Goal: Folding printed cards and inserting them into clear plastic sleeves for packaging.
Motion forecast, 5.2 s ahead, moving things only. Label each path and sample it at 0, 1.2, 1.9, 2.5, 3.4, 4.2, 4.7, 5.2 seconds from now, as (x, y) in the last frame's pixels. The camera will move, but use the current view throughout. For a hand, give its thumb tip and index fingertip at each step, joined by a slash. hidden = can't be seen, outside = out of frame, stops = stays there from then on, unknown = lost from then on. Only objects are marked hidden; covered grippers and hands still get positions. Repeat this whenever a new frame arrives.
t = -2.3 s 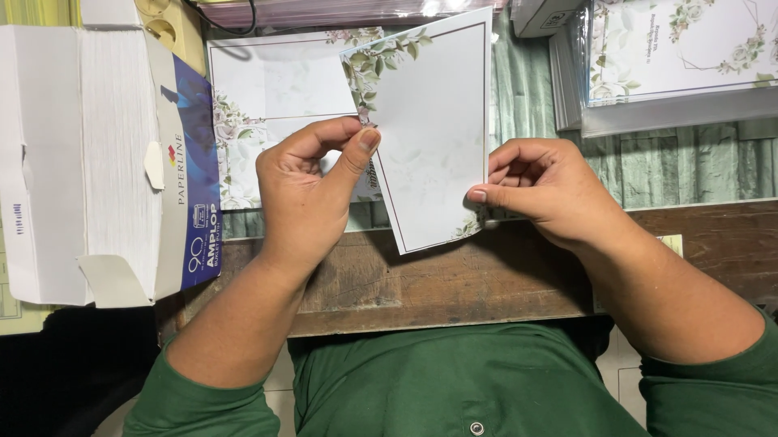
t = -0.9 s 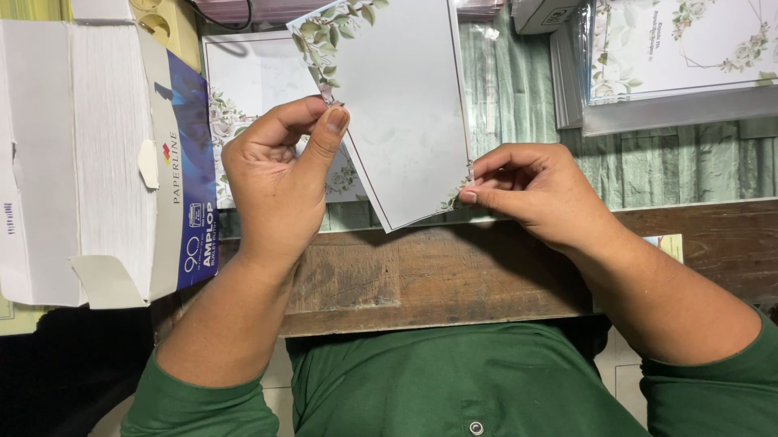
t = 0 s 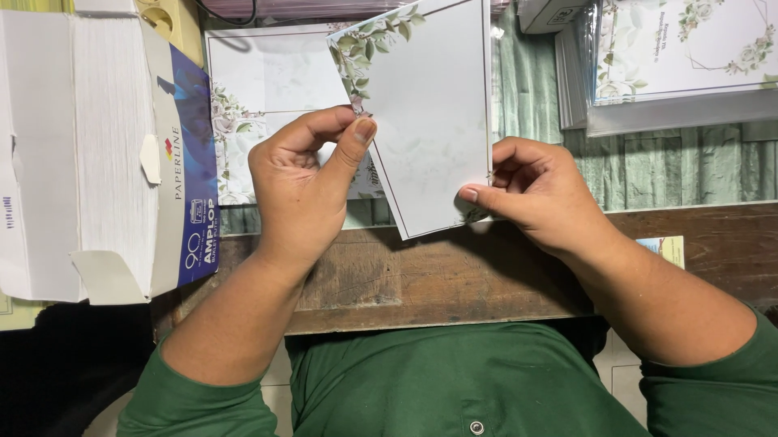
floral invitation card: (425, 121) (405, 113) (397, 119) (410, 122) (445, 145) (464, 171) (456, 170) (454, 176)
left hand: (366, 126)/(359, 120) (347, 114)/(336, 105) (338, 108)/(325, 94) (348, 116)/(339, 102) (391, 141)/(387, 129) (416, 156)/(413, 148) (410, 154)/(406, 144) (409, 153)/(405, 144)
right hand: (463, 195)/(481, 181) (476, 187)/(478, 130) (484, 214)/(485, 112) (514, 200)/(484, 130) (491, 169)/(503, 166) (518, 137)/(519, 144) (540, 134)/(509, 132) (525, 147)/(510, 172)

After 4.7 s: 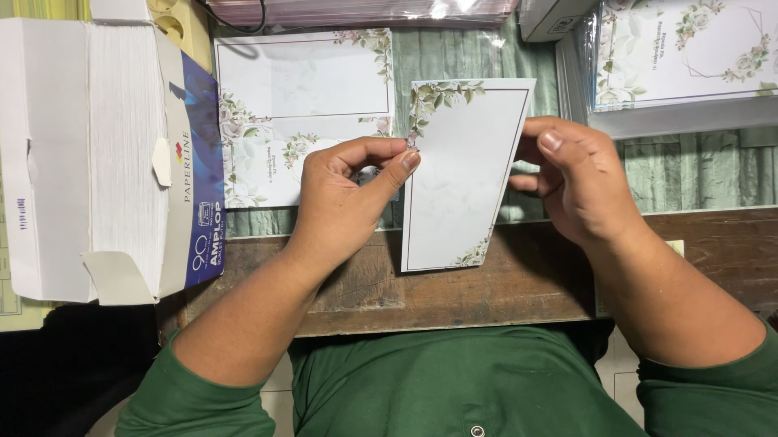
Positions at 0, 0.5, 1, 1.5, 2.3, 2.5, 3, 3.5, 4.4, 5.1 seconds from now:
floral invitation card: (459, 174) (457, 180) (477, 211) (479, 213) (459, 174) (448, 144) (488, 166) (479, 187) (471, 182) (472, 173)
left hand: (414, 158)/(410, 148) (414, 157)/(409, 148) (439, 187)/(439, 175) (439, 184)/(437, 171) (412, 153)/(410, 148) (393, 139)/(393, 136) (413, 220)/(346, 129) (461, 215)/(450, 215) (438, 208)/(426, 210) (409, 197)/(408, 198)
right hand: (541, 139)/(510, 137) (527, 151)/(512, 176) (566, 130)/(557, 194) (566, 129)/(545, 192) (486, 179)/(494, 173) (500, 169)/(501, 163) (535, 216)/(533, 185) (507, 220)/(495, 206) (503, 224)/(499, 203) (514, 230)/(519, 194)

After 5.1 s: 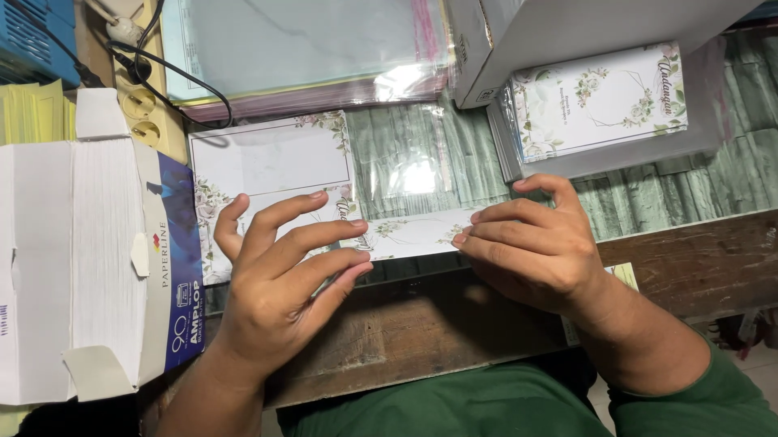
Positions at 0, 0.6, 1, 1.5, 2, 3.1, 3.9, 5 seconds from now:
floral invitation card: (416, 234) (410, 230) (410, 238) (407, 220) (400, 216) (393, 221) (461, 223) (590, 128)
clear plastic sleeve: (401, 168) (401, 168) (401, 168) (401, 168) (401, 168) (401, 168) (401, 168) (393, 196)
left hand: (364, 261)/(363, 263) (312, 237)/(310, 244) (312, 242)/(310, 243) (311, 225)/(314, 212) (299, 216)/(297, 202) (289, 220)/(301, 201) (388, 252)/(368, 223) (412, 250)/(415, 211)
right hand: (458, 281)/(461, 247) (505, 224)/(508, 218) (515, 218)/(519, 214) (518, 207)/(525, 198) (516, 204)/(528, 198) (528, 192)/(531, 187) (498, 213)/(494, 170) (610, 149)/(614, 70)

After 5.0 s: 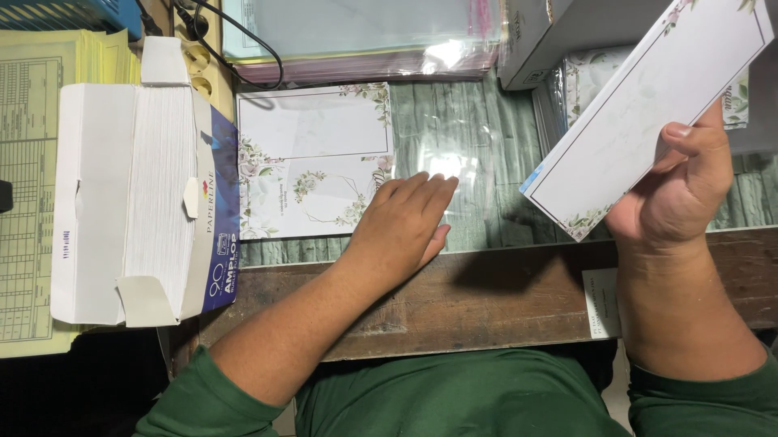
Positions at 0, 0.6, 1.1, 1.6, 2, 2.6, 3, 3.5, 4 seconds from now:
floral invitation card: (650, 109) (662, 112) (615, 116) (606, 103) (612, 115) (541, 118) (507, 150) (517, 163) (473, 223)
clear plastic sleeve: (438, 164) (439, 172) (407, 182) (428, 193) (420, 206) (422, 240) (422, 251) (441, 255) (465, 229)
left hand: (445, 226)/(453, 186) (367, 186)/(376, 183) (343, 158)/(382, 166) (401, 179)/(397, 174) (422, 200)/(409, 182) (429, 207)/(425, 192) (435, 219)/(428, 190) (437, 239)/(439, 220) (444, 231)/(443, 206)
right hand: (670, 131)/(684, 49) (688, 128)/(690, 49) (636, 134)/(634, 57) (611, 135)/(625, 82) (600, 146)/(598, 170) (551, 158)/(575, 117) (523, 186)/(536, 146) (576, 143)/(610, 85) (539, 190)/(543, 153)

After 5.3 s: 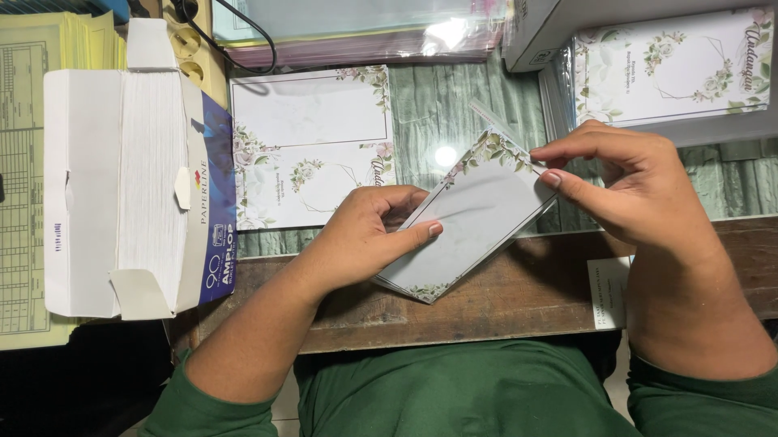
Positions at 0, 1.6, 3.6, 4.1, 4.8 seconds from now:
floral invitation card: (468, 216) (511, 82) (675, 57) (669, 70) (666, 70)
clear plastic sleeve: (468, 212) (511, 82) (675, 62) (669, 75) (666, 75)
left hand: (438, 227)/(440, 221) (489, 101)/(505, 53) (478, 148)/(483, 94) (478, 162)/(477, 116) (472, 167)/(472, 116)
right hand: (545, 177)/(537, 155) (612, 73)/(619, 51) (775, 50)/outside (746, 91)/(747, 77) (727, 117)/(734, 97)

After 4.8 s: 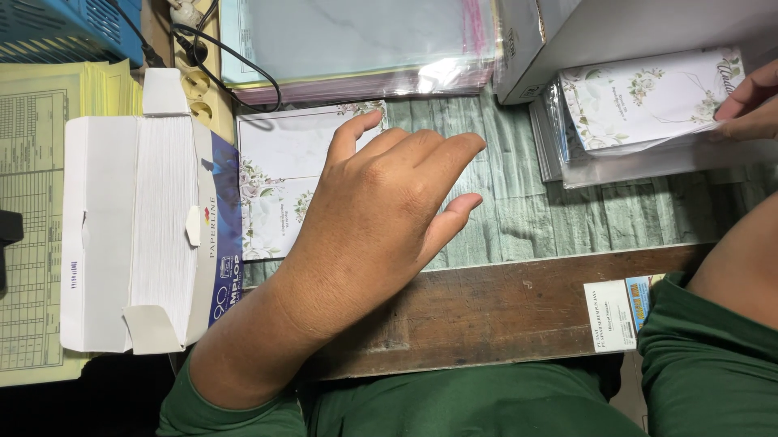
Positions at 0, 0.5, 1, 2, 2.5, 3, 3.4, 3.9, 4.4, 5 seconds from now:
floral invitation card: (299, 174) (299, 174) (315, 174) (402, 206) (451, 220) (473, 214) (465, 219) (463, 219) (463, 217) (445, 231)
left hand: (470, 203)/(469, 159) (431, 183)/(449, 148) (374, 253)/(365, 186) (341, 229)/(347, 195) (392, 203)/(346, 130) (446, 269)/(442, 239) (433, 254)/(440, 247) (418, 243)/(422, 229) (442, 248)/(434, 210) (410, 194)/(398, 177)
right hand: (716, 139)/(722, 120) (706, 123)/(706, 98) (636, 121)/(636, 99) (503, 230)/(543, 127) (514, 201)/(545, 106) (528, 198)/(568, 131) (477, 249)/(463, 211) (474, 252)/(464, 216) (481, 207)/(497, 165) (497, 218)/(496, 169)

